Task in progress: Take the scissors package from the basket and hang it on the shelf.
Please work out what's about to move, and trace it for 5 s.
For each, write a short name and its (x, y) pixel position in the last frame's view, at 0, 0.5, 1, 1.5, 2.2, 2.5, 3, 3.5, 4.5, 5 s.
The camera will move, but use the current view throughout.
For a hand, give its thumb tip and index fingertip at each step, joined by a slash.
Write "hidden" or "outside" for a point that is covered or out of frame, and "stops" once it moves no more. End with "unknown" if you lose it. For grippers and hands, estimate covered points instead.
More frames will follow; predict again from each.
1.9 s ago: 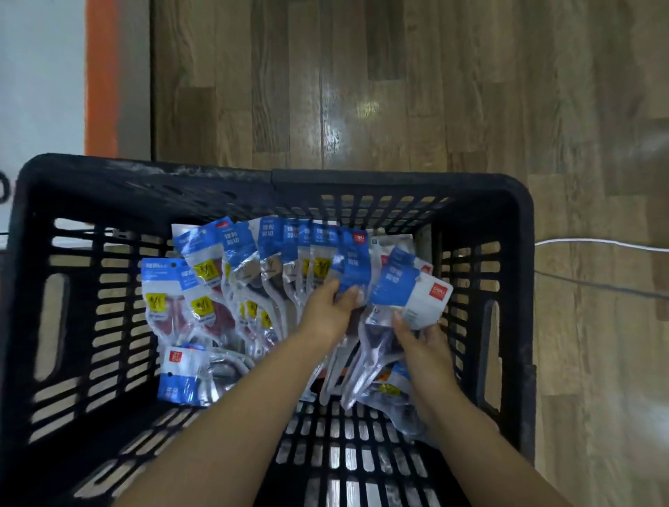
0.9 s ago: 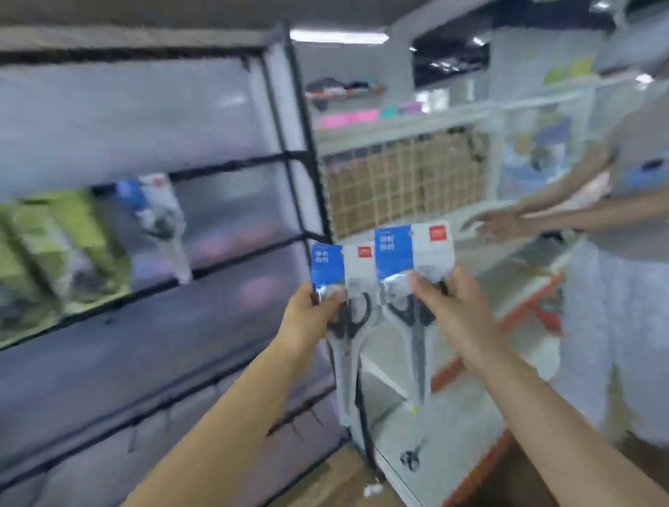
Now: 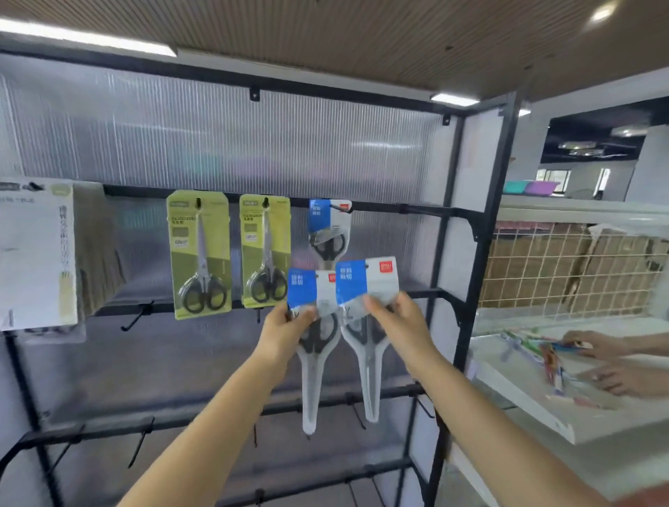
blue-and-white scissors package: (368, 326) (350, 272) (344, 257) (345, 252) (348, 255) (343, 254) (331, 242) (321, 229) (321, 229) hidden
blue-and-white scissors package: (315, 338) (310, 283) (307, 279) (307, 277) (309, 276) (298, 276) (293, 276) (330, 290) (353, 258) (339, 250)
left hand: (314, 311)/(312, 308) (314, 257)/(311, 256) (310, 256)/(308, 253) (310, 254)/(307, 251) (311, 253)/(308, 249) (299, 252)/(292, 248) (292, 256)/(290, 250) (331, 274)/(329, 267) (337, 255)/(334, 258) (327, 245)/(322, 250)
right hand: (363, 297)/(367, 295) (351, 243)/(357, 241) (356, 222)/(354, 226) (355, 219)/(351, 226) (358, 219)/(355, 225) (351, 218)/(348, 228) (338, 211)/(338, 221) (350, 239)/(348, 242) (358, 202)/(356, 203) (353, 206)/(348, 201)

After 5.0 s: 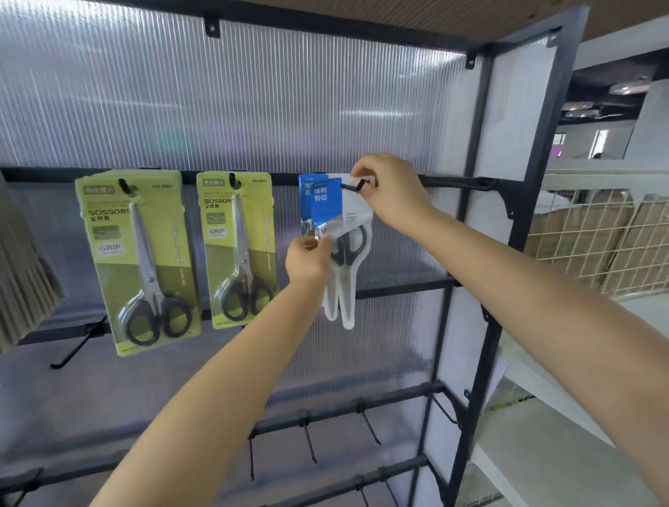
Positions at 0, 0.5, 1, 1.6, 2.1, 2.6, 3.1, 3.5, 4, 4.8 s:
blue-and-white scissors package: (344, 240) (332, 230) (341, 225) stops
left hand: (327, 235)/(320, 241) (314, 225)/(307, 231) (358, 267)/(336, 248) outside outside outside outside outside outside outside
right hand: (360, 180)/(352, 173) (356, 209)/(345, 166) (438, 244)/(439, 208) outside unknown

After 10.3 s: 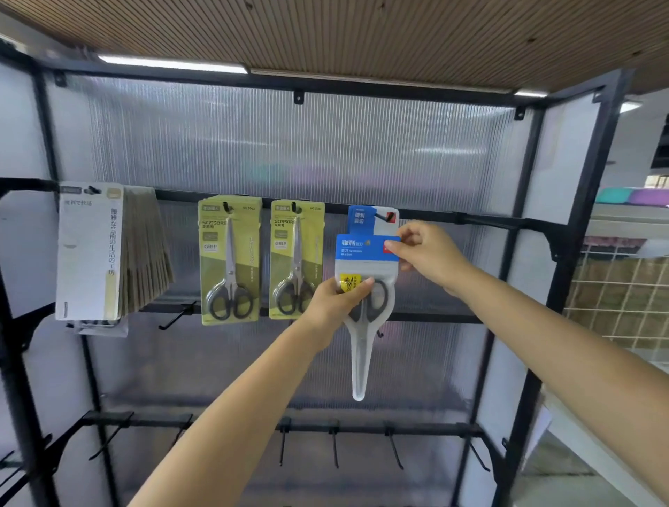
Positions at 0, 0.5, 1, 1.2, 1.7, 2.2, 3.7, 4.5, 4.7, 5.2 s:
blue-topped scissors package with yellow sticker: (365, 300) (391, 281) (387, 273) (386, 275) (373, 261) (371, 259) hidden hidden hidden hidden
left hand: (372, 282)/(373, 282) (377, 282)/(371, 284) (372, 270)/(368, 276) (371, 271)/(367, 278) (363, 257)/(359, 264) (360, 257)/(351, 261) outside outside outside outside
right hand: (385, 242)/(388, 240) (408, 213)/(412, 215) (410, 212)/(414, 211) (405, 216)/(408, 215) (398, 218)/(400, 211) (397, 239)/(405, 203) unknown

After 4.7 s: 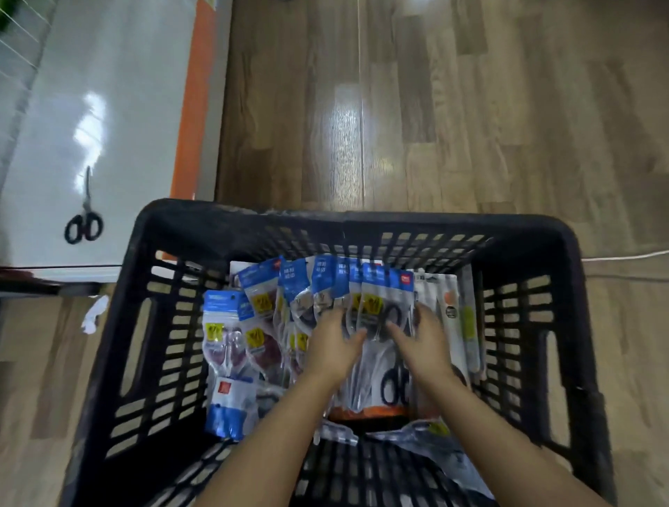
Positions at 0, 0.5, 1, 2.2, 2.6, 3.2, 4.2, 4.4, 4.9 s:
blue-topped scissors package with yellow sticker: (382, 319) (381, 321) (416, 344) hidden hidden hidden hidden hidden hidden
blue-topped scissors package with yellow sticker: hidden (353, 315) (355, 336) hidden hidden hidden hidden hidden hidden
left hand: (364, 324)/(349, 304) (363, 308)/(362, 307) (349, 311)/(346, 305) unknown
right hand: (386, 322)/(403, 313) (369, 320)/(404, 302) (420, 328)/(421, 325) unknown

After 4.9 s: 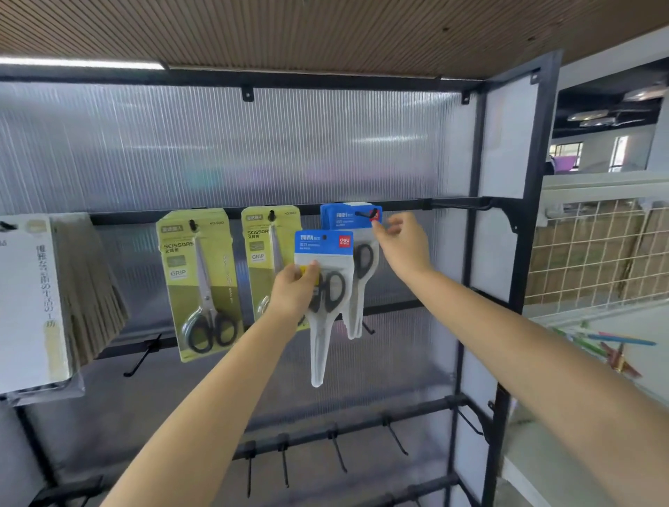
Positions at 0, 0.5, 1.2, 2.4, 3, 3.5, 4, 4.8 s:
blue-topped scissors package with yellow sticker: (358, 259) (350, 241) (350, 241) hidden hidden hidden hidden hidden
blue-topped scissors package with yellow sticker: (323, 293) (366, 311) (383, 277) (356, 261) (355, 258) (355, 258) hidden hidden
left hand: (312, 257)/(310, 276) (356, 279)/(357, 293) (369, 271)/(366, 270) (344, 254)/(338, 256) (354, 268)/(333, 245) (590, 410)/(552, 374) outside outside
right hand: (374, 220)/(384, 221) (379, 248)/(379, 246) (393, 208)/(390, 208) (371, 237)/(375, 196) (399, 250)/(406, 208) (626, 415)/(627, 365) unknown

